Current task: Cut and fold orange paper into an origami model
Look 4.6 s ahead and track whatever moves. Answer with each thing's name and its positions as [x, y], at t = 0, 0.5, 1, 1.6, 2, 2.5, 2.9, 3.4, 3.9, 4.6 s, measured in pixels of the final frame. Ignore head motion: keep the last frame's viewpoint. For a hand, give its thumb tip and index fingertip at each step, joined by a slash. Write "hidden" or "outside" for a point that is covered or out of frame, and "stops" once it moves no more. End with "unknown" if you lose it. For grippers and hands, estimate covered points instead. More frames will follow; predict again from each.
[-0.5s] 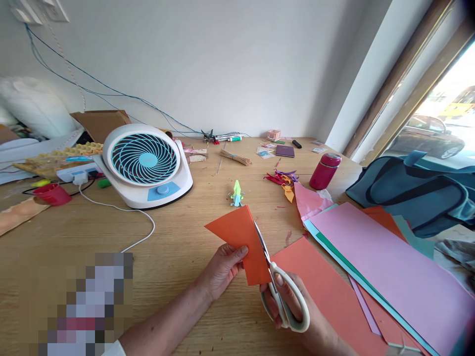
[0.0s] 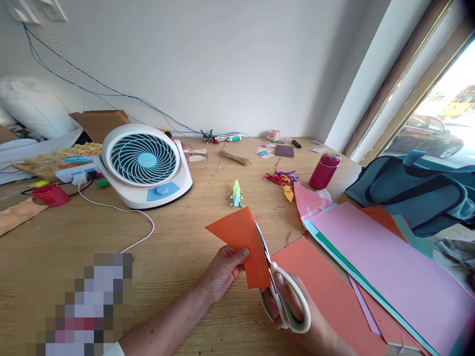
left hand: [251, 250]/[257, 253] [253, 253]/[258, 252] [254, 255]/[259, 253] [255, 256]/[260, 255] [257, 258]/[262, 256] [258, 260]/[263, 258] [259, 260]/[263, 258] [260, 262]/[265, 260] [261, 263]/[267, 259] [262, 265]/[270, 263]

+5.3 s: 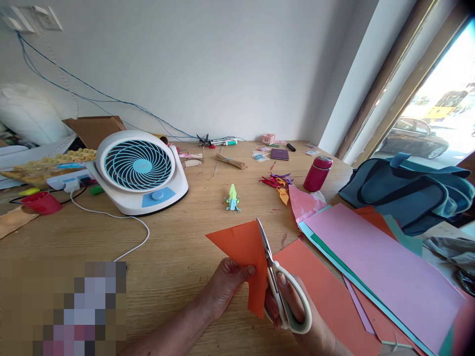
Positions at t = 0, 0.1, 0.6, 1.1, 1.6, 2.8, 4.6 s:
orange paper triangle: [242, 244] [242, 244] [242, 245] [225, 232] [219, 233] [229, 233] [244, 242]
white-handled scissors: [277, 277] [277, 277] [282, 273] [291, 258] [277, 259] [286, 246] [295, 253]
orange paper strip: hidden hidden hidden [247, 261] [249, 253] [272, 231] [278, 226]
right hand: [277, 275]/[275, 314] [277, 275]/[275, 313] [282, 269]/[267, 290] [281, 266]/[272, 259] [264, 276]/[267, 268] [288, 259]/[295, 261] [259, 287]/[271, 298]

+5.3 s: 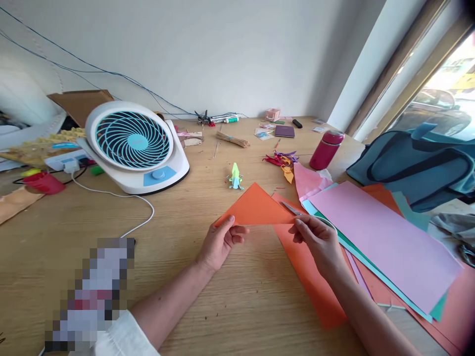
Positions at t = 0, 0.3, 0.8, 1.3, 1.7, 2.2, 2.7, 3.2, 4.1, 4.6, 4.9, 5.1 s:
orange paper triangle: [256, 208] [278, 225] [285, 279] [259, 299] [260, 308] [257, 307] [250, 268] [254, 263] [264, 239] [264, 233] [264, 240] [263, 240]
left hand: [237, 217]/[237, 222] [229, 215]/[249, 224] [271, 261]/[274, 246] [274, 255]/[267, 265] [275, 257]/[252, 268] [273, 257]/[250, 268] [247, 225]/[242, 242] [239, 216]/[240, 224] [236, 216]/[233, 213] [248, 231]/[254, 223] [253, 236]/[259, 237] [253, 236]/[260, 238]
right hand: [296, 219]/[292, 223] [314, 213]/[311, 211] [301, 227]/[296, 230] [279, 240]/[280, 252] [270, 249]/[275, 257] [276, 242]/[291, 257] [261, 265]/[272, 274] [264, 260]/[271, 267] [273, 245]/[282, 256] [281, 239]/[274, 240] [277, 244]/[265, 239] [276, 245]/[265, 240]

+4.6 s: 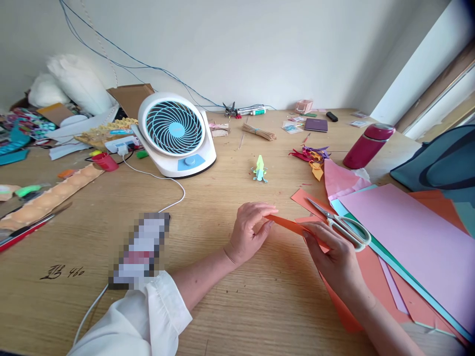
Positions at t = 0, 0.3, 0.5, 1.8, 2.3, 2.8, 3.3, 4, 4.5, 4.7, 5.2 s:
orange paper triangle: [288, 224] [287, 231] [286, 231] [282, 230] [283, 230] [278, 247] [276, 242] [278, 248] [279, 252] [279, 251] [277, 248]
left hand: [272, 220]/[279, 213] [277, 226]/[283, 227] [276, 226]/[283, 228] [273, 220]/[276, 224] [274, 221]/[278, 223] [279, 240]/[288, 236] [276, 247]/[283, 249] [277, 245]/[281, 236] [281, 240]/[276, 245] [278, 237]/[271, 244] [277, 240]/[273, 243]
right hand: [305, 233]/[298, 233] [301, 238]/[289, 230] [300, 238]/[288, 231] [298, 239]/[293, 234] [295, 243]/[287, 235] [291, 253]/[283, 246] [286, 259]/[288, 261] [299, 249]/[297, 254] [297, 245]/[293, 249] [295, 249]/[292, 242] [303, 247]/[298, 246]

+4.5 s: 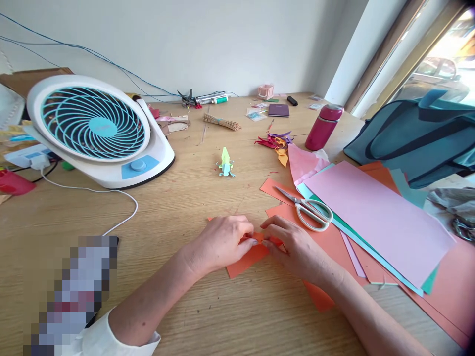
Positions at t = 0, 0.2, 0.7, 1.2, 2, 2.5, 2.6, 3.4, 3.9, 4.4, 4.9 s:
orange paper triangle: [251, 252] [251, 251] [249, 248] [252, 238] [255, 231] [254, 231] [253, 234] [257, 241] [255, 239] [255, 235] [254, 234]
left hand: [252, 239]/[247, 245] [248, 236]/[242, 245] [248, 240]/[244, 244] [250, 242]/[250, 237] [252, 237]/[253, 236] [251, 232]/[252, 233] [252, 232]/[259, 228] [252, 238]/[280, 221] [258, 236]/[281, 223] [257, 234]/[281, 225] [256, 235]/[277, 226]
right hand: [268, 241]/[265, 246] [267, 245]/[263, 238] [274, 240]/[270, 241] [274, 234]/[270, 235] [277, 230]/[276, 232] [274, 228]/[272, 216] [272, 229]/[269, 219] [272, 226]/[271, 228] [275, 226]/[268, 223] [272, 229]/[264, 227] [271, 227]/[262, 223]

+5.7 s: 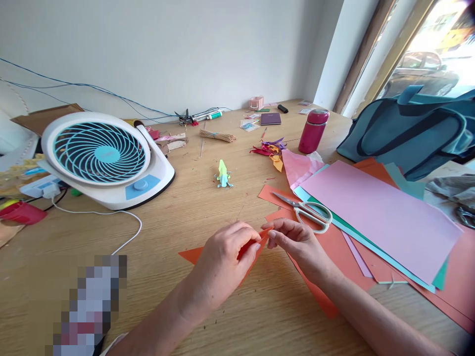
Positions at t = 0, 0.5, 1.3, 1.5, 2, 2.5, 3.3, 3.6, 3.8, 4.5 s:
orange paper triangle: [251, 252] [196, 254] [248, 254] [249, 255] [198, 247] [256, 275] [235, 259] stops
left hand: [255, 242]/[263, 248] [251, 243]/[274, 233] [256, 244]/[267, 249] [255, 245]/[263, 251] [251, 245]/[257, 248] [248, 273]/[249, 285] [261, 296]/[278, 305] [263, 297]/[281, 304] stops
right hand: [268, 232]/[263, 231] [266, 234]/[258, 237] [267, 232]/[263, 240] [266, 233]/[263, 242] [266, 230]/[265, 241] [282, 275]/[272, 274] [304, 336]/[291, 307] [302, 330]/[290, 306] [304, 335]/[291, 305] [302, 336]/[290, 304]

